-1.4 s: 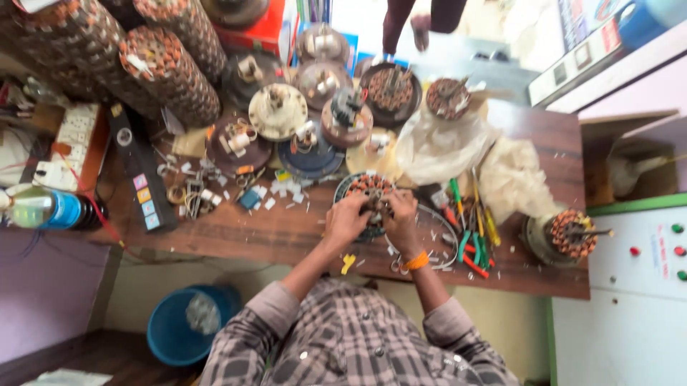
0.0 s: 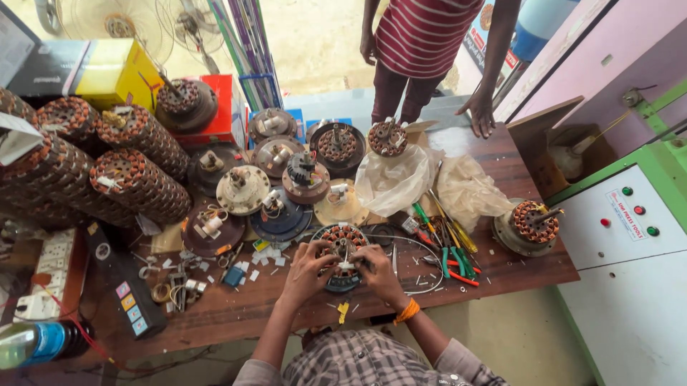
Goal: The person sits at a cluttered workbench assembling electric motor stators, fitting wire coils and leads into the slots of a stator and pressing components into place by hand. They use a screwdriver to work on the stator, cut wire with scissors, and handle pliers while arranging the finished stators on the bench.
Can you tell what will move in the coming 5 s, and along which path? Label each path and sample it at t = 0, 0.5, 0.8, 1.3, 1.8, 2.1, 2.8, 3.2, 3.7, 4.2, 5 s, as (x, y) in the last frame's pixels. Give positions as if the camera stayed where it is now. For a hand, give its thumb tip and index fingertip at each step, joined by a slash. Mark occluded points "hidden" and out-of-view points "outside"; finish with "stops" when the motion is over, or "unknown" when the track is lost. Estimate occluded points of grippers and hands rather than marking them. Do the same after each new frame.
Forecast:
steel scissors: (394, 263) (394, 263) (394, 263) (394, 263) (394, 263) (394, 263) (397, 264) (410, 275) (408, 287) (382, 294) (354, 297)
left hand: (337, 269)/(337, 259) (344, 277)/(335, 256) (351, 277)/(344, 263) (350, 279)/(347, 272) (348, 283)/(345, 276) (352, 282)/(343, 276) (345, 279)/(339, 270) (343, 278)/(338, 269) (341, 278)/(337, 274) (329, 271)/(329, 259) (331, 286)/(332, 278)
right hand: (357, 264)/(354, 258) (368, 264)/(366, 261) (363, 265)/(362, 261) (349, 265)/(354, 265) (354, 263)/(355, 268) (398, 271)/(396, 268) (399, 280)/(405, 272) (407, 287)/(406, 284) (399, 299)/(400, 296) (380, 318)/(370, 312) (357, 313)/(346, 300)

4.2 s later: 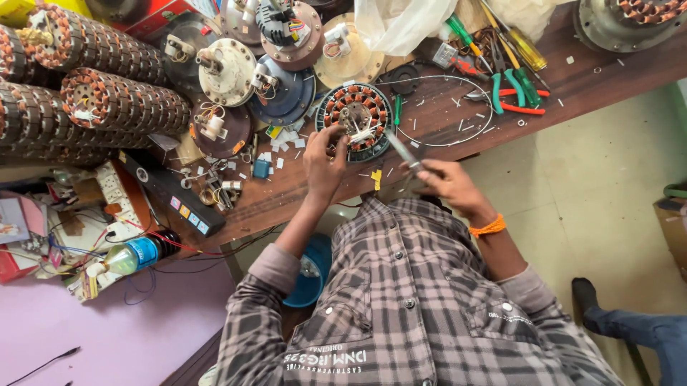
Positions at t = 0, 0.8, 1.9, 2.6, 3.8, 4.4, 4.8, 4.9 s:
steel scissors: (407, 155) (381, 162) (425, 84) stops
left hand: (349, 137)/(346, 123) (360, 150)/(357, 142) (368, 135)/(319, 115) (371, 135)/(319, 125) (309, 135)/(281, 133) (209, 183)/(198, 173) (161, 170)/(150, 164) (195, 162)/(183, 152)
right hand: (421, 171)/(409, 166) (393, 172)/(381, 160) (374, 130)/(396, 91) (376, 131)/(390, 95) (399, 111)/(407, 83) (492, 97)/(489, 93) (423, 94)/(415, 88) (362, 128)/(352, 120)

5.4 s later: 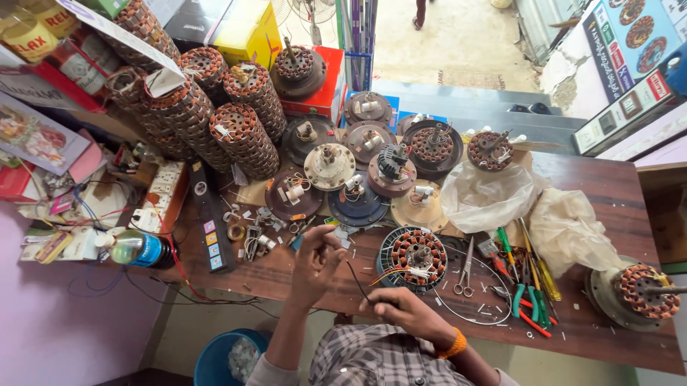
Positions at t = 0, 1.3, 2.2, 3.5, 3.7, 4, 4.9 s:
thin black wire: (357, 280) (417, 272) (412, 286) (476, 281) (458, 283) (447, 287) (436, 293)
left hand: (346, 252)/(332, 227) (388, 278)/(392, 273) (377, 283)/(380, 278) (350, 270)/(358, 265) (372, 272)/(383, 281) (383, 271)/(383, 287) (393, 293)/(395, 296)
right hand: (374, 305)/(367, 310) (408, 274)/(407, 265) (404, 285)/(399, 281) (442, 279)/(436, 278) (432, 280)/(427, 281) (418, 285)/(415, 282) (429, 291)/(429, 290)

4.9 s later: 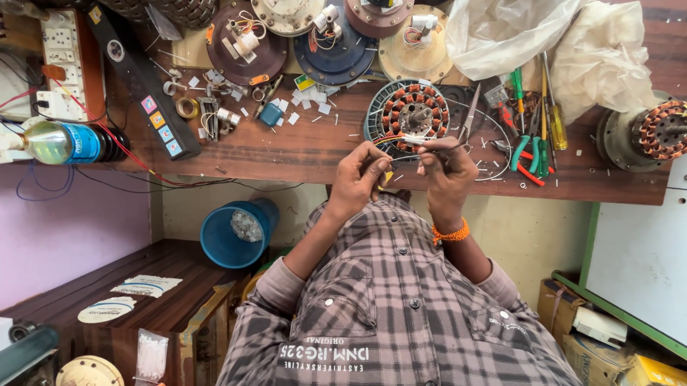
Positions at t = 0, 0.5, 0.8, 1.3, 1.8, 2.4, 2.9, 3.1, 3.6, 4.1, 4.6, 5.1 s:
thin black wire: (435, 153) (445, 173) (449, 155) (444, 153) (438, 146) (436, 147) (433, 142) (437, 139) (443, 149) (425, 143) (450, 151) (574, 150)
left hand: (384, 158)/(386, 161) (386, 162)/(392, 161) (389, 168)/(390, 156) (369, 157)/(379, 155) (369, 147)/(378, 138) (374, 140)/(376, 143) (390, 151)/(390, 148) (388, 148)/(388, 144) (386, 145)/(383, 138) (382, 142)/(385, 135) (385, 142)/(387, 141) (369, 120)/(370, 113)
right hand: (426, 152)/(426, 151) (415, 162)/(418, 158) (419, 155)/(420, 155) (416, 154)/(415, 154) (404, 150)/(404, 148) (406, 148)/(407, 144) (423, 141)/(418, 138) (423, 140)/(417, 137) (418, 141)/(416, 143) (411, 142)/(405, 139) (430, 141)/(431, 138) (543, 131)/(537, 135)

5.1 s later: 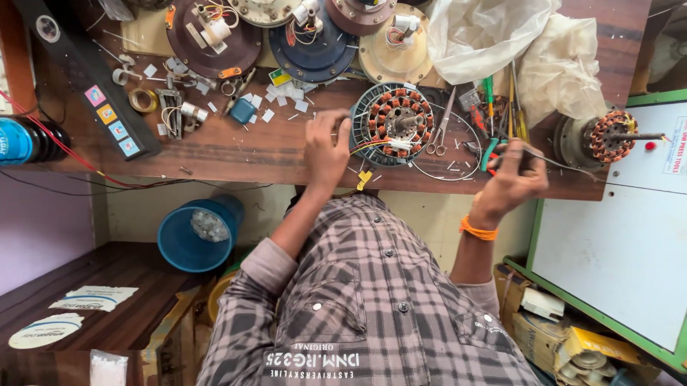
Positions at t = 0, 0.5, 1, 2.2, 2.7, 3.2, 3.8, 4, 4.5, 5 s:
thin black wire: (542, 159) (515, 149) (475, 127) (488, 111) (458, 137) (459, 141) (470, 131) (469, 127) (451, 124) (431, 123)
left hand: (349, 121)/(349, 114) (369, 82)/(373, 69) (309, 147)/(312, 143) (294, 152)/(295, 151) (291, 153)/(292, 150) (295, 153)/(295, 151) (306, 149)/(307, 147) (347, 146)/(347, 142) (399, 127)/(402, 119) (388, 129)/(391, 119)
right hand: (515, 139)/(509, 143) (499, 142)/(496, 145) (482, 132)/(492, 126) (477, 121)/(493, 131) (449, 130)/(454, 126) (435, 125)/(449, 128) (445, 125)/(456, 123) (447, 123)/(459, 121) (434, 122)/(444, 122) (420, 121)/(432, 123)

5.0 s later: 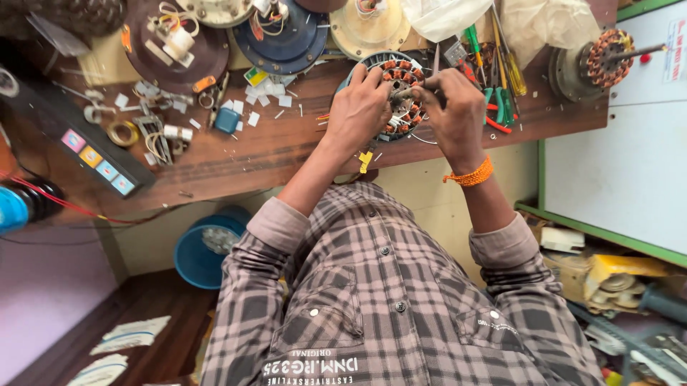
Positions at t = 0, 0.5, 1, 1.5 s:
left hand: (381, 103)/(382, 92) (363, 107)/(368, 89) (309, 129)/(313, 124) (314, 235)/(312, 226)
right hand: (414, 88)/(427, 86) (399, 97)/(410, 92) (419, 268)/(415, 270) (379, 291)/(376, 292)

